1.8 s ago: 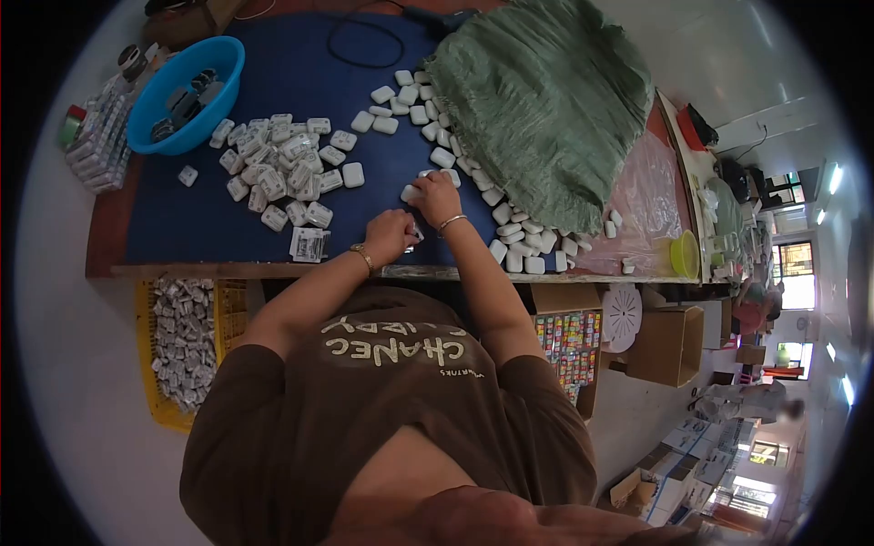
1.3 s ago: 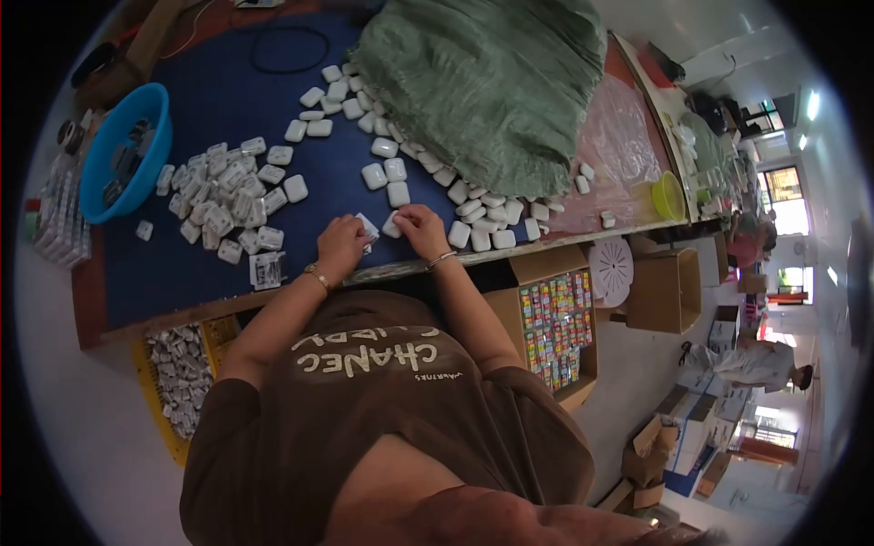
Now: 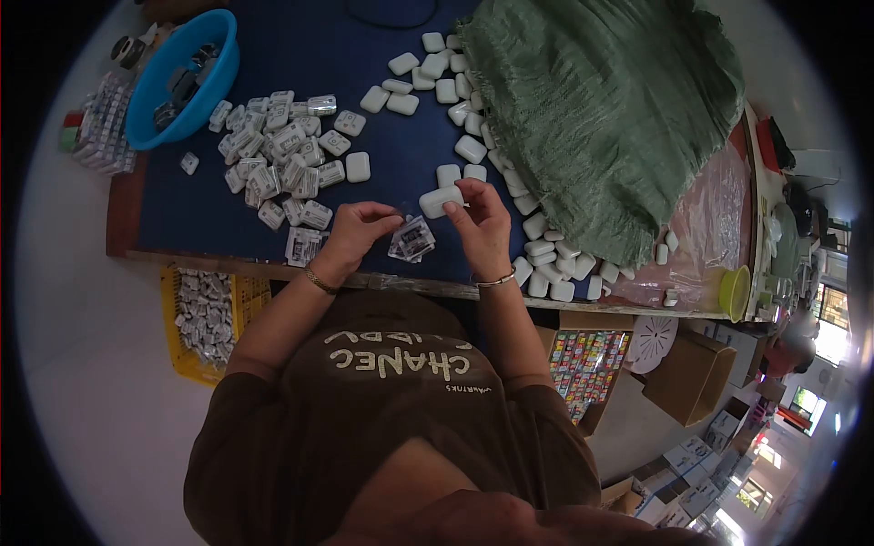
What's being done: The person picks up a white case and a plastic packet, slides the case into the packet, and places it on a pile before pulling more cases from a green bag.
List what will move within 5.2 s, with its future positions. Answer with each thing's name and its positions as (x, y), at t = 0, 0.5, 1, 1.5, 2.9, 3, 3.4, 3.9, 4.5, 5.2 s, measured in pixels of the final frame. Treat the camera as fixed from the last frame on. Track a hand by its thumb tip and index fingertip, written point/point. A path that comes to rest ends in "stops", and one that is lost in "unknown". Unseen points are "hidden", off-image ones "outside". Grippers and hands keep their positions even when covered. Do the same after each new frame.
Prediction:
white case: (440, 202) (429, 207) (415, 210) (402, 214) (306, 93) stops
white case: (448, 175) (448, 175) (448, 175) (448, 175) (439, 193) (423, 210) (425, 203) (422, 198) (425, 202) (425, 204)
clear printed plastic packet: (406, 214) (406, 219) (405, 225) (402, 221) (306, 93) stops
clear printed plastic packet: hidden hidden hidden hidden (408, 224) (401, 213) (398, 204) (404, 214) stops
left hand: (397, 220)/(398, 215) (398, 220)/(400, 213) (403, 220)/(404, 208) (402, 212)/(407, 210) (405, 221)/(404, 223) (395, 207)/(401, 213) (390, 203)/(397, 205) (398, 211)/(399, 207) stops
right hand: (445, 206)/(455, 185) (435, 212)/(441, 194) (422, 214)/(432, 198) (415, 215)/(415, 202) (446, 194)/(446, 178) (434, 208)/(429, 198) (431, 207)/(436, 188) (430, 200)/(432, 178) (435, 206)/(438, 184) (435, 208)/(436, 187)

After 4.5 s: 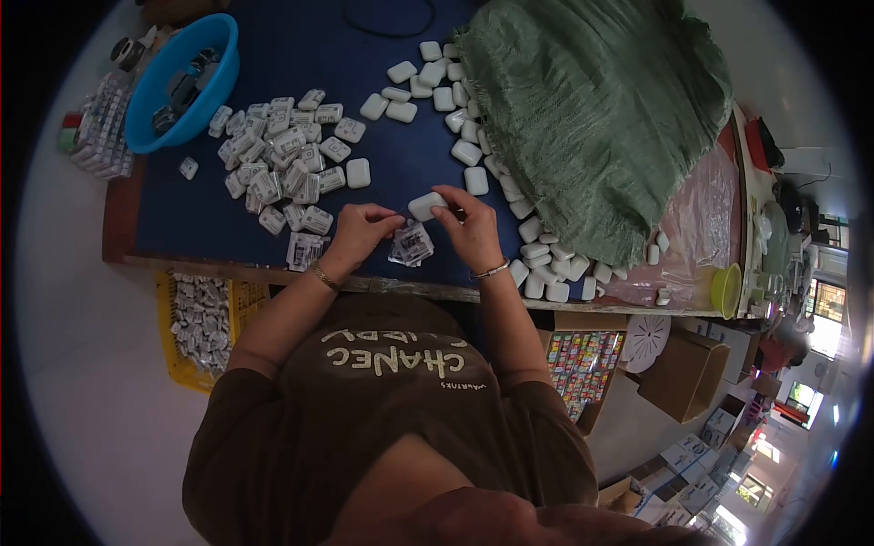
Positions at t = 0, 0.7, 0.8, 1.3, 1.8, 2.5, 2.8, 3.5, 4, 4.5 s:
white case: (426, 206) (426, 209) (426, 208) (421, 210) (412, 215) (397, 238) (358, 182) (271, 56) stops
white case: (470, 207) (470, 207) (470, 207) (470, 207) (470, 207) (470, 207) (463, 215) (438, 227) (420, 220) (438, 202)
clear printed plastic packet: (408, 222) (410, 222) (410, 222) (408, 220) (409, 226) (397, 240) hidden hidden hidden hidden
clear printed plastic packet: hidden hidden hidden hidden hidden hidden hidden (412, 236) (410, 209) (403, 215)
left hand: (398, 221)/(398, 218) (401, 221)/(399, 219) (401, 221)/(399, 219) (404, 219)/(403, 212) (406, 225)/(408, 223) (404, 217)/(409, 223) (353, 162)/(347, 149) (407, 230)/(404, 231) (397, 208)/(409, 210) (395, 209)/(399, 209)
right hand: (436, 211)/(438, 189) (435, 212)/(436, 193) (437, 210)/(438, 191) (432, 214)/(435, 197) (423, 214)/(424, 203) (408, 231)/(407, 219) (458, 207)/(458, 199) (441, 234)/(446, 216) (421, 229)/(424, 213) (445, 205)/(448, 184)

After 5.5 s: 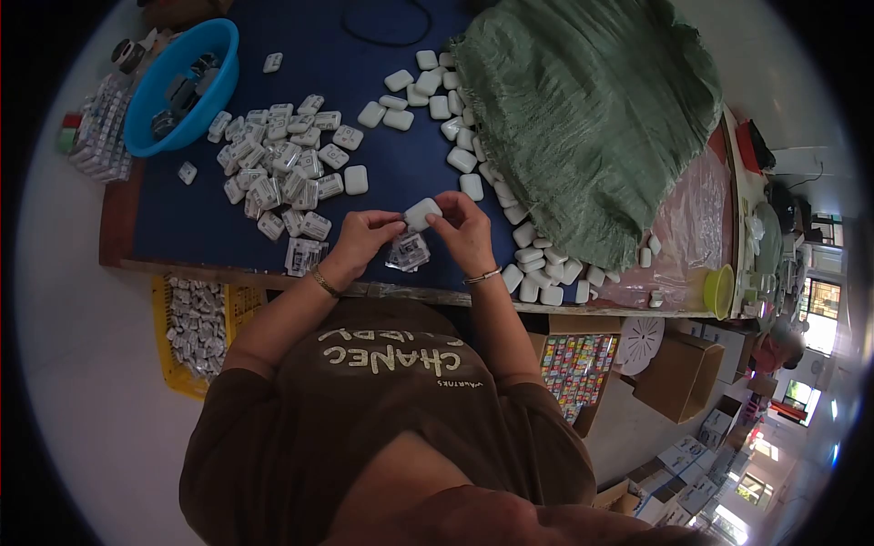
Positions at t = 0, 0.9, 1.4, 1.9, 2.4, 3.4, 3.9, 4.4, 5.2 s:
white case: (422, 214) (368, 202) (275, 84) stops
white case: (355, 179) (355, 179) (369, 183) (433, 235) (443, 214) (418, 220) (406, 227) (277, 96) (277, 96)
white case: (471, 186) (471, 186) (471, 186) (471, 186) (471, 186) (471, 186) (471, 186) (471, 187) (480, 201)
clear printed plastic packet: (407, 227) (368, 201) hidden hidden hidden hidden hidden hidden hidden
clear printed plastic packet: hidden hidden (409, 247) (409, 242) (410, 225) (409, 231) (403, 229) hidden hidden
left hand: (401, 226)/(403, 218) (360, 190)/(358, 186) (405, 248)/(395, 244) (412, 234)/(408, 238) (400, 220)/(403, 221) (409, 223)/(412, 223) (403, 217)/(407, 220) (388, 199)/(378, 187) (396, 212)/(406, 217)
right hand: (429, 216)/(436, 201) (402, 215)/(398, 204) (366, 188)/(376, 164) (431, 233)/(435, 219) (446, 215)/(452, 203) (425, 217)/(428, 211) (418, 224)/(416, 214) (467, 195)/(487, 182) (424, 230)/(429, 216)

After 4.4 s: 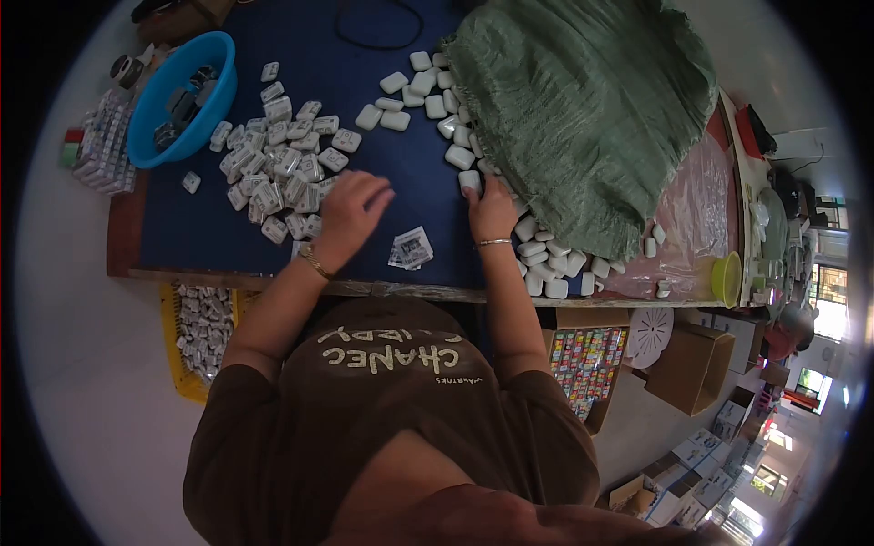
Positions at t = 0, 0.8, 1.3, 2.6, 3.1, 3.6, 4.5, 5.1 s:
white case: hidden (414, 223) (425, 217) (414, 213) (379, 197) (319, 112) stops
white case: (470, 183) (478, 196) (478, 196) (478, 196) (478, 196) (476, 195) (429, 209) (435, 197)
clear printed plastic packet: hidden (405, 215) (412, 208) (410, 225) (379, 197) hidden hidden hidden
clear printed plastic packet: hidden hidden hidden hidden hidden (420, 244) (403, 216) (407, 226)
left hand: (387, 198)/(376, 186) (396, 211)/(406, 215) (402, 217)/(410, 212) (405, 218)/(408, 218) (375, 187)/(372, 180) (422, 258)/(409, 253) (397, 212)/(403, 214) (400, 221)/(402, 218)
right hand: (466, 192)/(485, 178) (424, 227)/(429, 213) (427, 222)/(436, 201) (420, 213)/(425, 203) (419, 215)/(418, 203) (474, 206)/(491, 186) (435, 211)/(440, 199) (443, 200)/(447, 184)

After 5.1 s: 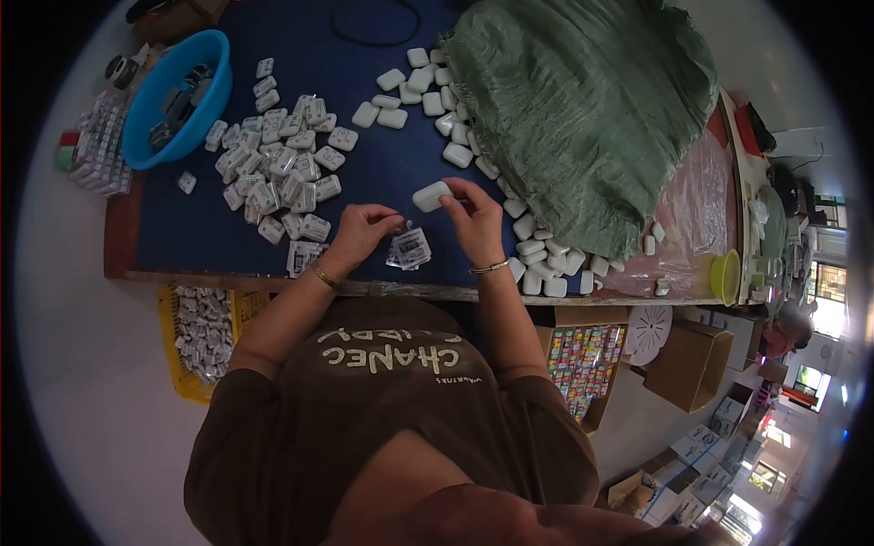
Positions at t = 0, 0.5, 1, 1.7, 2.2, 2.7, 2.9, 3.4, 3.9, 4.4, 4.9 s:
white case: (433, 197) (422, 212) (428, 206) (417, 210) (400, 218) (340, 163) (311, 142) (240, 93) stops
white case: (457, 154) (457, 154) (457, 154) (457, 154) (457, 154) (457, 154) (457, 154) (446, 168) (416, 209) (431, 190) (418, 202)
clear printed plastic packet: (404, 225) (407, 225) (408, 223) (406, 224) (401, 224) (340, 163) hidden hidden hidden hidden hidden
clear printed plastic packet: hidden hidden hidden hidden hidden hidden hidden (416, 244) (405, 203) (401, 211) (403, 216)
left hand: (397, 221)/(400, 217) (399, 219)/(400, 217) (399, 219)/(400, 217) (404, 219)/(404, 210) (405, 218)/(407, 212) (360, 171)/(354, 160) (399, 226)/(393, 217) (412, 242)/(408, 242) (391, 200)/(403, 204) (392, 208)/(395, 206) (395, 209)/(398, 204)
right hand: (441, 200)/(445, 183) (436, 209)/(441, 195) (438, 207)/(444, 193) (426, 210)/(433, 198) (417, 215)/(418, 210) (424, 210)/(423, 201) (439, 194)/(440, 186) (442, 184)/(443, 163) (419, 218)/(419, 200) (438, 194)/(442, 175) (428, 201)/(431, 183)

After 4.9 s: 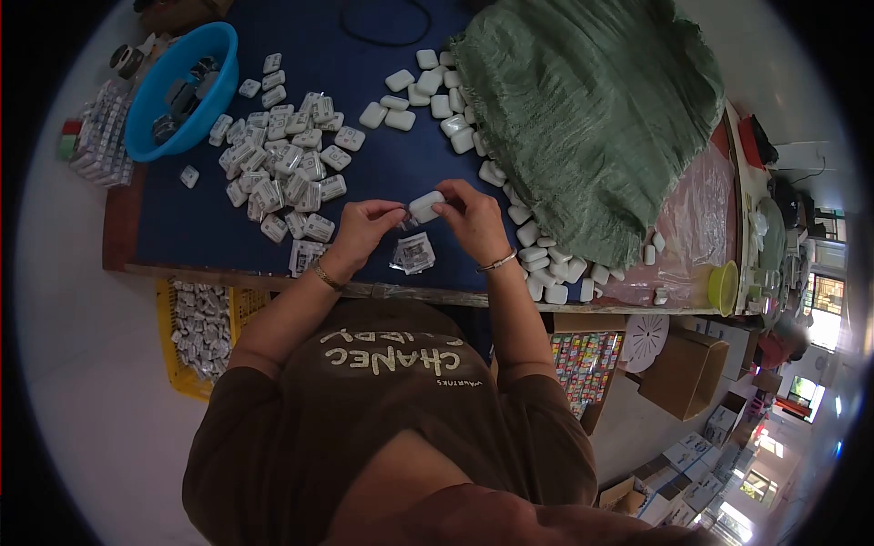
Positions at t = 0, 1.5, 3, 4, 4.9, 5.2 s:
white case: (426, 207) (324, 124) stops
white case: (492, 173) (487, 170) (425, 202) (410, 209) (401, 223) (352, 167)
clear printed plastic packet: hidden hidden (402, 218) (402, 225) (401, 227) (352, 167)
left hand: (401, 213)/(404, 207) (393, 210)/(389, 199) (392, 209)/(399, 212) (403, 217)/(405, 213) (406, 215)/(407, 210) (370, 171)/(364, 158)
right hand: (436, 206)/(439, 187) (483, 178)/(484, 167) (433, 207)/(435, 190) (421, 209)/(426, 200) (413, 220)/(413, 212) (435, 199)/(438, 191)

